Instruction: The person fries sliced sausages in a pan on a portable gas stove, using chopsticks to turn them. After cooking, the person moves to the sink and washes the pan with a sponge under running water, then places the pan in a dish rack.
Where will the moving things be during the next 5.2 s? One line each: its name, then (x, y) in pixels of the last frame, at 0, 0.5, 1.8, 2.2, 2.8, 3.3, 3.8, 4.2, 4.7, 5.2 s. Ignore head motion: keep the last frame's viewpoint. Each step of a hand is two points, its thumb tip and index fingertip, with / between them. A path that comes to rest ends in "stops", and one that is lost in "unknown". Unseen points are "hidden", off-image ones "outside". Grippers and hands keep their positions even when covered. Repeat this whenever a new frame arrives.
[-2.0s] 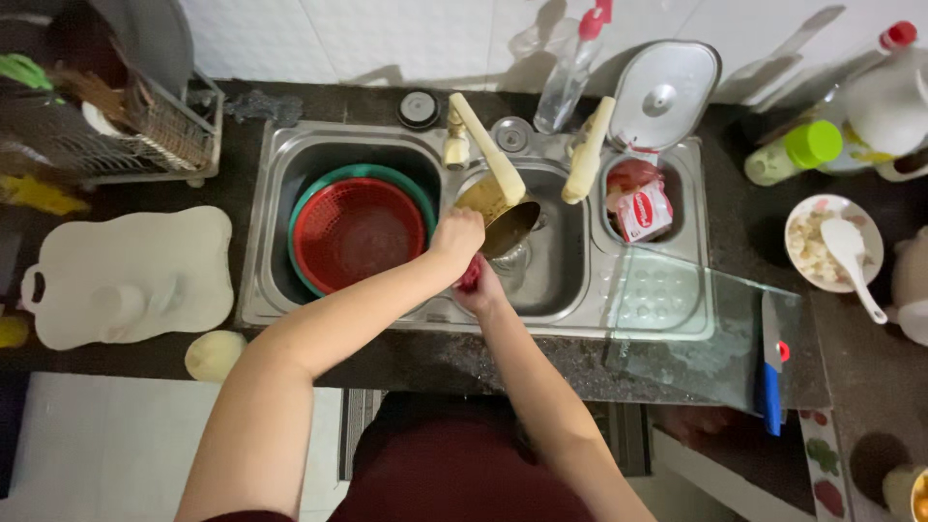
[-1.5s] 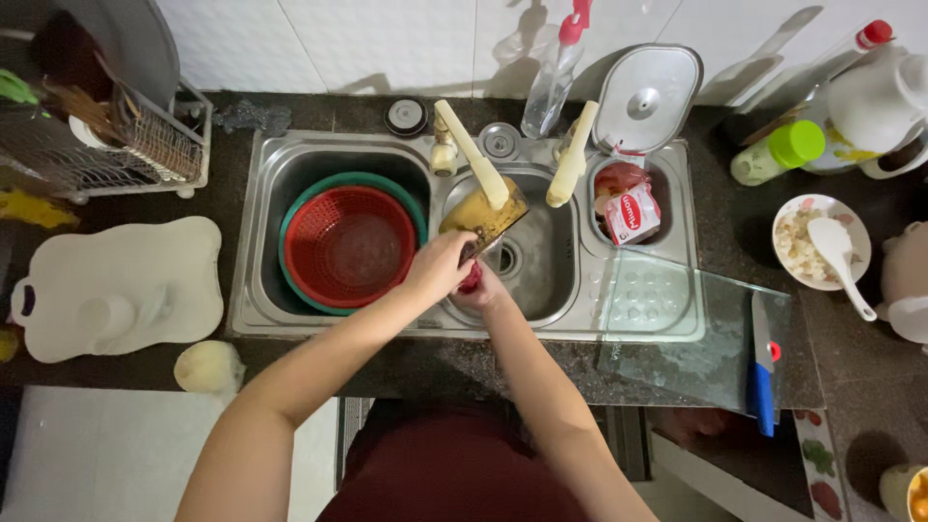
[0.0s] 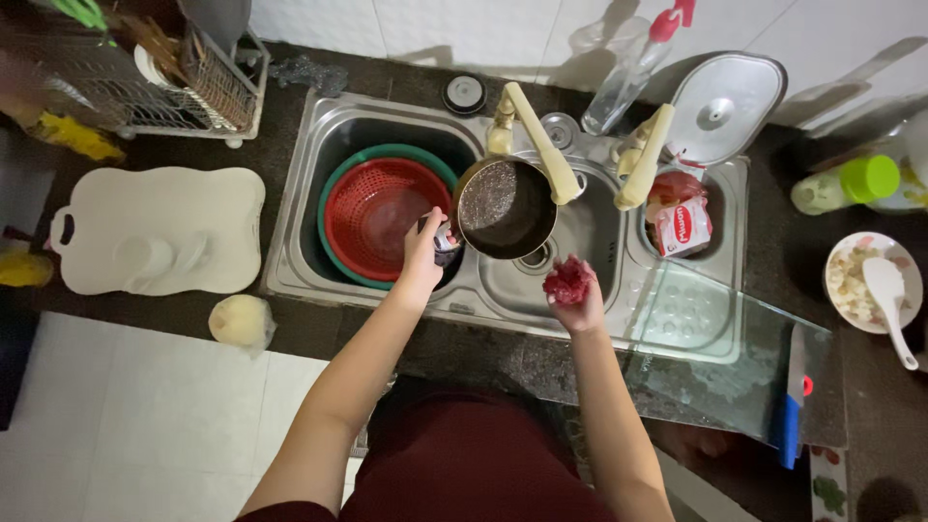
small golden saucepan with black handle: (503, 207) (454, 205) (385, 185) (415, 188) (416, 208) (438, 229) (536, 238) (554, 235) (542, 243) (528, 224)
red mesh scrubber: (568, 281) (500, 251) hidden hidden hidden hidden (433, 236) stops
gray steel wool scourer: (309, 74) (309, 74) (324, 54) (458, 145) (480, 162) (527, 195) (555, 236) (543, 218) (542, 231) (513, 214)
left hand: (435, 210)/(440, 217) (394, 214)/(402, 222) (351, 204)/(362, 210) (374, 200)/(384, 205) (372, 222)/(383, 229) (383, 241)/(395, 247) (473, 228)/(481, 241) (497, 228)/(499, 240) (489, 228)/(493, 240) (476, 220)/(479, 233)
right hand: (585, 262)/(573, 257) (525, 236)/(511, 239) (395, 107)/(400, 104) (518, 164)/(514, 170) (514, 156)/(526, 153) (546, 192)/(539, 199) (549, 244)/(556, 222) (542, 221)/(547, 222) (551, 222)/(553, 219) (503, 237)/(500, 223)

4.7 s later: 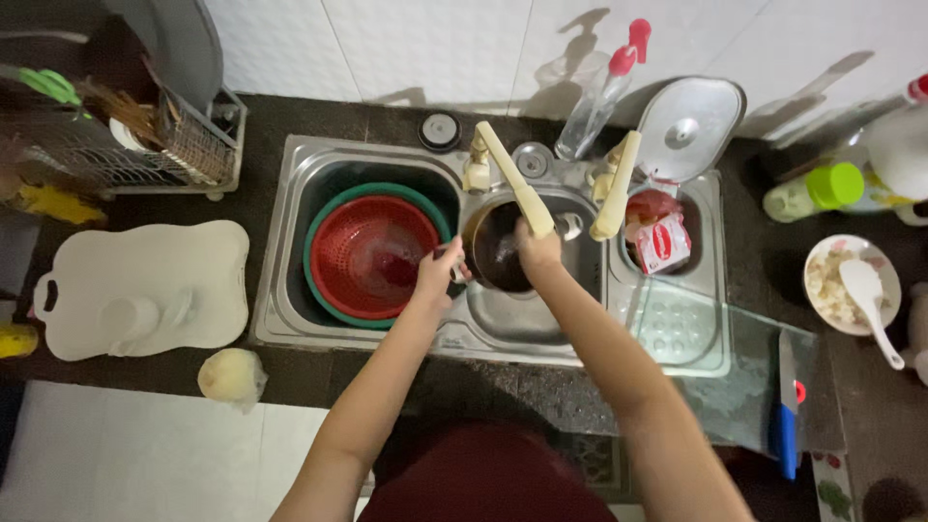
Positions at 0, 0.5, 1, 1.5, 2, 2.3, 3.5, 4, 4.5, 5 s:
small golden saucepan with black handle: (512, 246) (495, 229) (502, 222) (532, 237) (516, 230) (522, 237) (510, 251) (498, 236) (518, 254) (507, 242)
gray steel wool scourer: (508, 249) (475, 235) (487, 248) (496, 250) (505, 252) (515, 238) (529, 237) (491, 262) (509, 233) (516, 271)
left hand: (458, 239)/(463, 250) (443, 233)/(449, 246) (448, 222)/(453, 235) (483, 225)/(484, 241) (472, 224)/(478, 243) (479, 231)/(483, 248) (476, 244)/(479, 263) (464, 231)/(467, 255) (478, 234)/(481, 252) (475, 232)/(476, 248)
right hand: (517, 223)/(519, 219) (473, 244)/(468, 231) (488, 256)/(480, 248) (526, 225)/(521, 217) (495, 237)/(488, 235) (505, 216)/(494, 213) (522, 206)/(509, 204) (497, 271)/(495, 268) (524, 241)/(523, 236) (508, 254)/(500, 249)

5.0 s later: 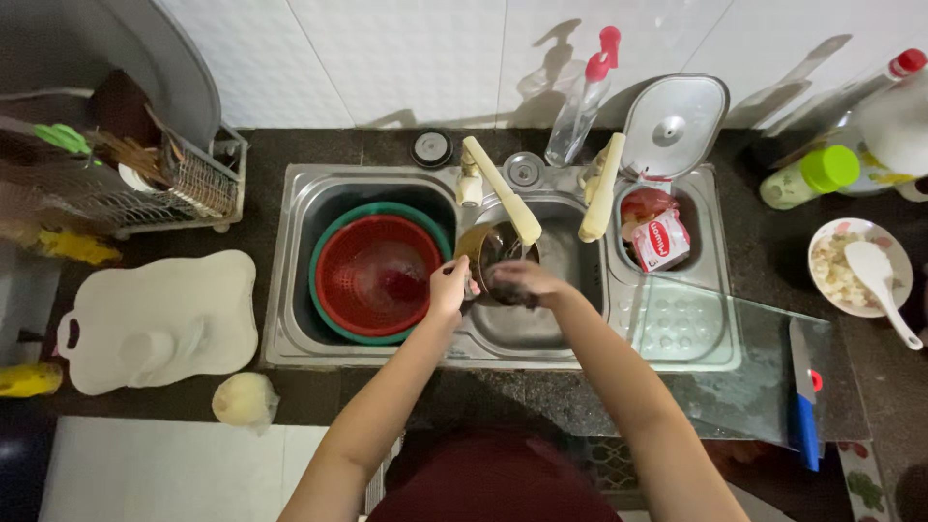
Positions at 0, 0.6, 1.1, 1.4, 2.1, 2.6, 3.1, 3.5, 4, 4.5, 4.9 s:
small golden saucepan with black handle: (497, 262) (466, 256) (468, 240) (467, 233) (465, 228) (458, 241) (465, 257) (460, 265) (453, 267) (460, 263) (465, 276)
gray steel wool scourer: (510, 290) (543, 265) (532, 287) (548, 284) (545, 301) (520, 271) (520, 258) (507, 252) (530, 255) (551, 333) (537, 344)
left hand: (465, 255)/(468, 271) (461, 261)/(454, 267) (472, 260)/(463, 259) (473, 261)/(463, 258) (475, 265)/(468, 266) (457, 259)/(447, 261) (442, 266)/(436, 273) (438, 273)/(432, 280) (430, 276)/(425, 284) (438, 281)/(430, 287) (439, 291)/(431, 296)
right hand: (501, 274)/(493, 270) (539, 263)/(541, 254) (528, 302)/(528, 299) (542, 291)/(542, 280) (534, 303)/(534, 297) (525, 256)/(526, 251) (531, 219)/(518, 219) (514, 218)/(510, 226) (535, 235)/(534, 232) (563, 335)/(564, 329) (529, 349)/(522, 331)

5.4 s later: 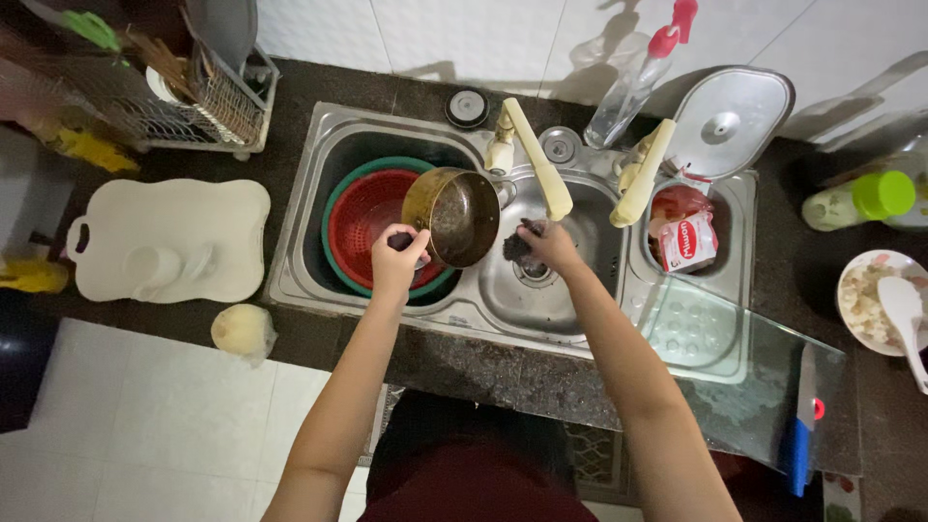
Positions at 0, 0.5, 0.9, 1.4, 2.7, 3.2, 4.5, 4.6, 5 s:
small golden saucepan with black handle: (454, 218) (462, 213) (440, 200) (338, 193) (442, 223) (514, 251) (538, 266) (534, 266) (540, 261)
red mesh scrubber: hidden hidden hidden hidden (537, 221) (581, 268) (533, 245) (526, 239) (534, 247)
gray steel wool scourer: (521, 244) (559, 308) (557, 312) (407, 207) hidden (409, 254) stops
left hand: (427, 232)/(418, 238) (434, 228)/(426, 233) (410, 215)/(401, 220) (318, 220)/(311, 228) (394, 239)/(394, 247) (483, 256)/(477, 260) (488, 244)/(494, 249) (492, 246)/(499, 252) (505, 252)/(498, 253)
right hand: (521, 234)/(528, 233) (555, 297)/(558, 287) (554, 302)/(559, 295) (436, 211)/(432, 214) (552, 220)/(543, 236) (587, 247)/(578, 245) (538, 224)/(520, 222) (526, 222)/(514, 215) (534, 226)/(532, 234)

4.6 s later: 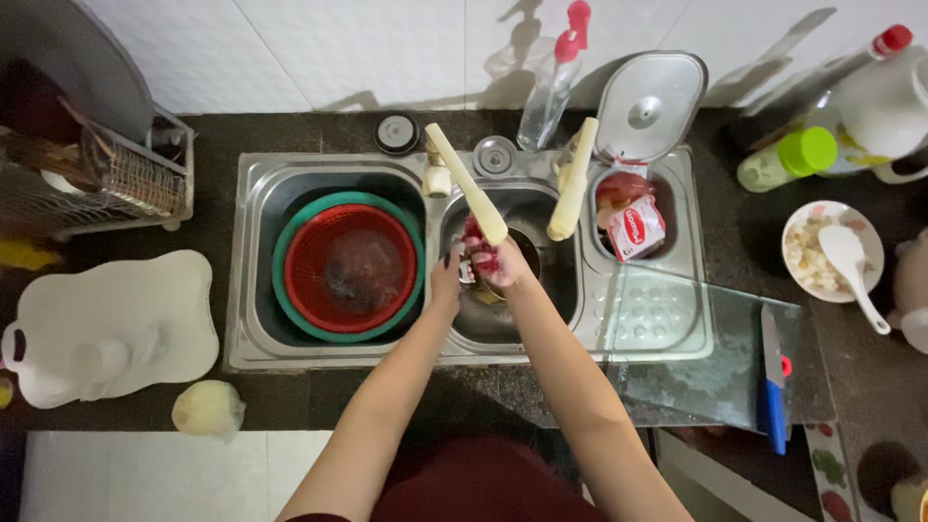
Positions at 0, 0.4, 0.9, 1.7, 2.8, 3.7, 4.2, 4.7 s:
small golden saucepan with black handle: (503, 265) (510, 259) (509, 270) (531, 257) (505, 256) (503, 258) (494, 261) (484, 232)
red mesh scrubber: (481, 249) (493, 260) (531, 266) (514, 245) (485, 278) (501, 265) (511, 256) (564, 264)
left hand: (456, 249)/(466, 254) (471, 252)/(465, 253) (481, 246)/(480, 254) (471, 248)/(476, 254) (458, 250)/(465, 260) (458, 234)/(465, 244) (455, 243)/(461, 249) (492, 261)/(486, 253)
right hand: (486, 224)/(474, 217) (495, 228)/(494, 236) (546, 233)/(528, 245) (522, 221)/(517, 218) (486, 273)/(482, 274) (506, 272)/(502, 265) (524, 253)/(506, 241) (590, 249)/(562, 240)

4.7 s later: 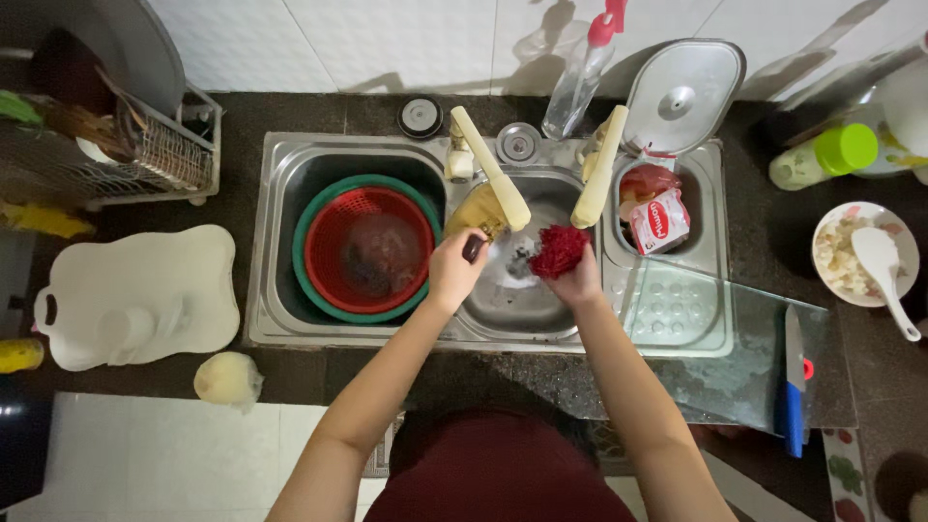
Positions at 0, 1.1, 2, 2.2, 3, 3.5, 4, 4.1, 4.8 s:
small golden saucepan with black handle: (477, 218) (519, 231) (524, 218) (526, 210) (517, 212) (512, 215) (521, 242) stops
red mesh scrubber: (558, 251) (555, 263) (516, 218) (508, 209) (514, 214) (517, 216) (521, 223) (504, 238) (520, 221)
left hand: (486, 245)/(481, 238) (483, 199)/(485, 214) (488, 189)/(487, 187) (490, 187)/(488, 186) (485, 183)/(483, 183) (478, 184)/(475, 181) (490, 193)/(488, 194) stops
right hand: (583, 235)/(555, 228) (577, 250)/(557, 244) (531, 181)/(517, 173) (520, 179)/(508, 181) (490, 216)/(482, 211) (514, 240)/(514, 237) (520, 203)/(509, 200) (508, 209)/(496, 209) (513, 207)/(504, 203)

